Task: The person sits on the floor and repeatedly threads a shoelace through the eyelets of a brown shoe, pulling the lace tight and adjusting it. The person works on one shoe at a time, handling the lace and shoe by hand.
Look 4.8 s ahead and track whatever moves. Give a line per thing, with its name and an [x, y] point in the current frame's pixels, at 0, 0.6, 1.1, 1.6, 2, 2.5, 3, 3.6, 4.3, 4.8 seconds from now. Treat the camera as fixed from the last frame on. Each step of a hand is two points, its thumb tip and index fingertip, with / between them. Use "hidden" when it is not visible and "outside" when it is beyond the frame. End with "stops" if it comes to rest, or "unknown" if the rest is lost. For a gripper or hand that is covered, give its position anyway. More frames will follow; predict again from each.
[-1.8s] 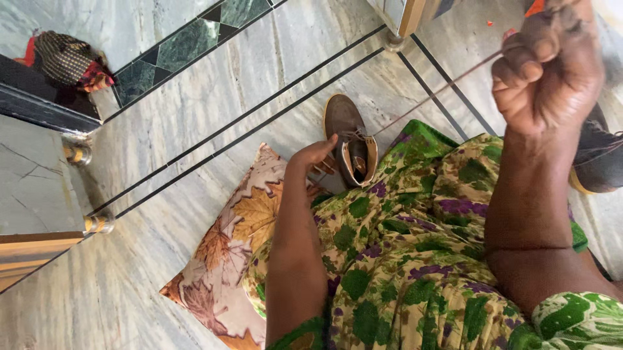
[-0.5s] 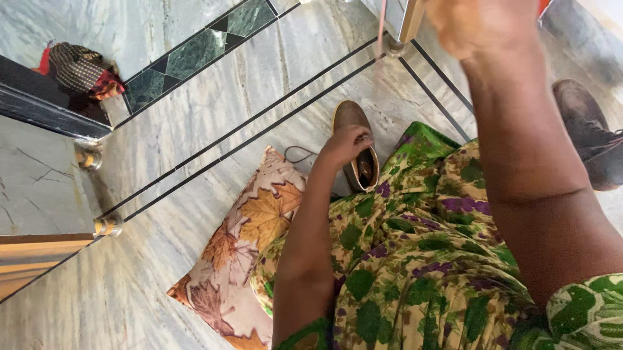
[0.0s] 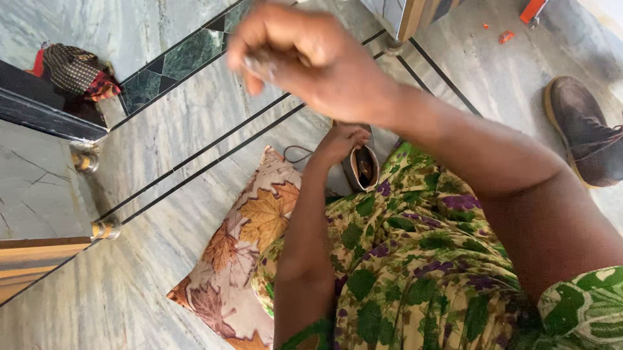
brown ankle shoe: [360, 156] [353, 145] [351, 139] [351, 139] [350, 139] [349, 141] [349, 142] [359, 144] stops
brown shoelace: [298, 154] [357, 141] [345, 136] [354, 142] [349, 141] [349, 146] [344, 147] [346, 139] [353, 143] [348, 148]
left hand: [366, 134]/[368, 134] [349, 165]/[354, 162] [334, 155]/[334, 152] [339, 165]/[341, 152] [339, 165]/[342, 153] [339, 148]/[342, 154] [339, 154]/[340, 152] [338, 112]/[335, 115] [327, 134]/[323, 150] [330, 132]/[330, 132]
right hand: [260, 62]/[249, 66] [392, 184]/[382, 188] [347, 135]/[343, 136] [358, 150]/[358, 148] [354, 152]/[355, 149] [352, 151]/[353, 148] [350, 152]/[351, 149] [350, 136]/[343, 134] [423, 123]/[409, 136] [371, 172]/[359, 165]

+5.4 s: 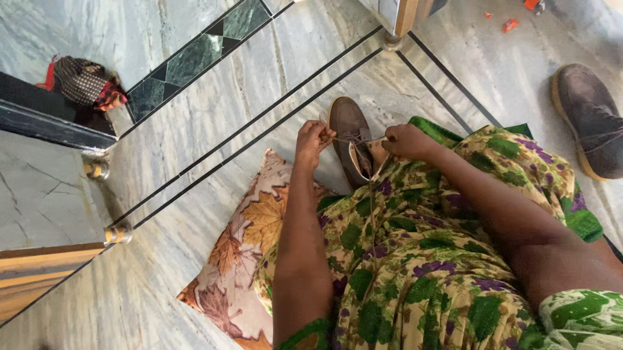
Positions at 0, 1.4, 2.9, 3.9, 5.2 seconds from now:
brown shoelace: [349, 139] [367, 172] [367, 150] [376, 143] [380, 144]
left hand: [322, 120]/[324, 124] [365, 142]/[362, 144] [359, 145]/[358, 146] [353, 167]/[361, 163] [350, 149]/[354, 141]
right hand: [383, 144]/[391, 145] [380, 147]/[374, 145] [369, 144]/[367, 146] [438, 59]/[437, 48] [407, 85]/[398, 78]

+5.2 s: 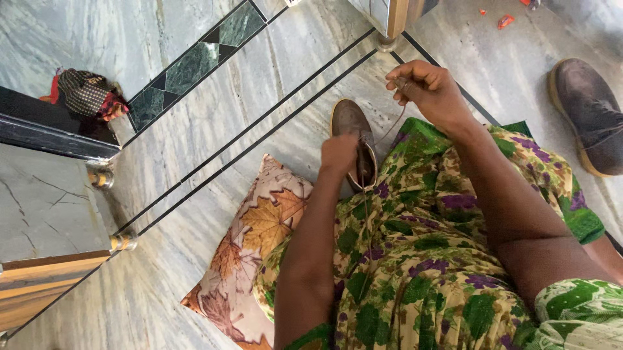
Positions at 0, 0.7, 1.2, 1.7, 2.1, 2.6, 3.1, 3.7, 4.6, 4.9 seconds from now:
brown ankle shoe: [356, 144] [352, 145] [355, 143] [355, 142] [353, 143] [350, 142] [353, 136] [358, 146] [367, 157] [367, 157]
brown shoelace: [377, 142] [363, 145] [355, 138] [348, 143] [350, 145] [341, 145] [335, 145] [301, 150] [347, 147] [351, 148]
left hand: [349, 148]/[353, 139] [273, 134]/[261, 137] [354, 149]/[342, 157] [347, 155]/[345, 153] [349, 149]/[348, 151] [343, 148]/[345, 150] [344, 147]/[342, 149] [346, 147]/[349, 142] [323, 116]/[326, 118] [324, 130]/[333, 161]
right hand: [398, 82]/[390, 76] [473, 38]/[473, 37] [341, 26]/[336, 21] [357, 138]/[356, 133] [358, 148]/[359, 143] [362, 149]/[369, 146] [355, 151]/[361, 147] [355, 149]/[351, 143] [353, 142]/[346, 142] [349, 126]/[345, 131]

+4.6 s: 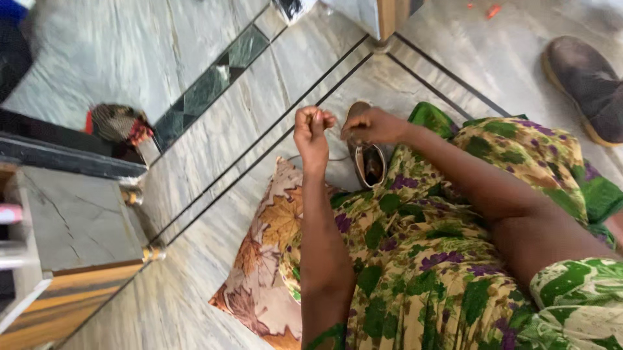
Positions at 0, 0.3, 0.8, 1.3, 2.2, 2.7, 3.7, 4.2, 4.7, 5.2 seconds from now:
brown ankle shoe: [367, 148] [367, 148] [361, 140] [361, 144] [354, 139] stops
brown shoelace: [344, 139] [344, 136] [345, 162] [350, 158] [325, 152] [313, 149] [363, 135] [368, 135] [366, 142] [367, 143]
left hand: [318, 113]/[321, 114] [325, 131]/[336, 158] [350, 148]/[345, 162] [349, 155]/[344, 159] [247, 150]/[238, 142] [199, 146]/[196, 137] [359, 126]/[362, 123] [372, 133]/[371, 133] [360, 154]/[359, 157] [363, 150]/[358, 152]
right hand: [350, 135]/[344, 135] [340, 116]/[337, 122] [333, 209]/[326, 202] [351, 229]/[347, 219] [366, 146]/[369, 139] [372, 141]/[375, 146] [369, 144]/[366, 140] [375, 143]/[371, 141] stops

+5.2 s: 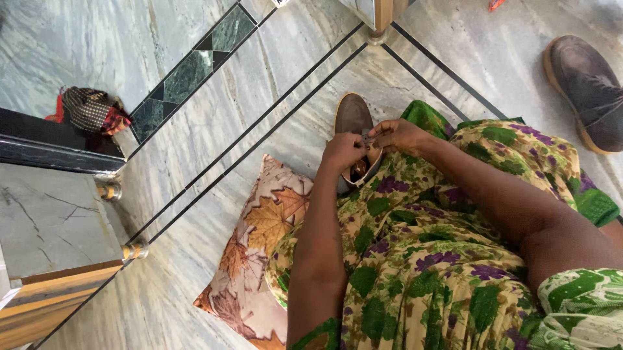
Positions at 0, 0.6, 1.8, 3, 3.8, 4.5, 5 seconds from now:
brown shoelace: [368, 143] [371, 143] [380, 134] [427, 99] [350, 146] [366, 127] [350, 119]
left hand: [363, 151]/[358, 152] [362, 146]/[358, 153] [347, 142]/[348, 145] [363, 155]/[355, 148] [347, 150]/[344, 152] stops
right hand: [376, 143]/[372, 138] [376, 144]/[375, 148] outside/[486, 12] outside/[573, 3] [353, 150]/[356, 146] [344, 90]/[338, 88] [298, 37]/[292, 32]

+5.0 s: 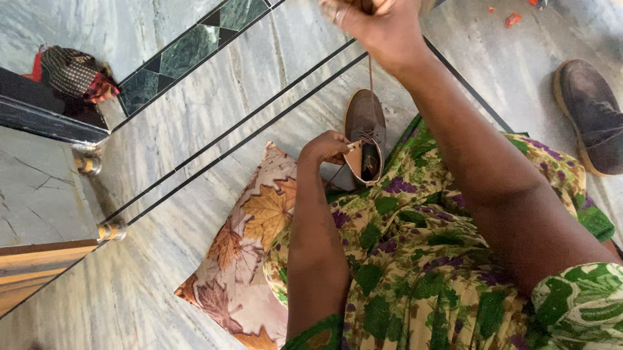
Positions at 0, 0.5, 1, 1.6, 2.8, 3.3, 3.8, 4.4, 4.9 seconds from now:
brown shoelace: [373, 112] [358, 140] [355, 142] [354, 145] [350, 140] [352, 125] [362, 121] [363, 107] [348, 102]
left hand: [349, 150]/[344, 148] [349, 149]/[347, 148] [349, 149]/[347, 148] [351, 145]/[349, 149] [348, 148]/[352, 143] [341, 89]/[344, 91] [348, 154]/[345, 154] [367, 151]/[348, 159] [363, 165]/[352, 169]
right hand: [332, 20]/[328, 13] [362, 146]/[365, 142] [358, 145]/[365, 142] [357, 147]/[364, 144] [356, 145]/[359, 138] [356, 120]/[353, 124] [374, 56]/[367, 67] [379, 6]/[374, 14] [323, 6]/[326, 1]

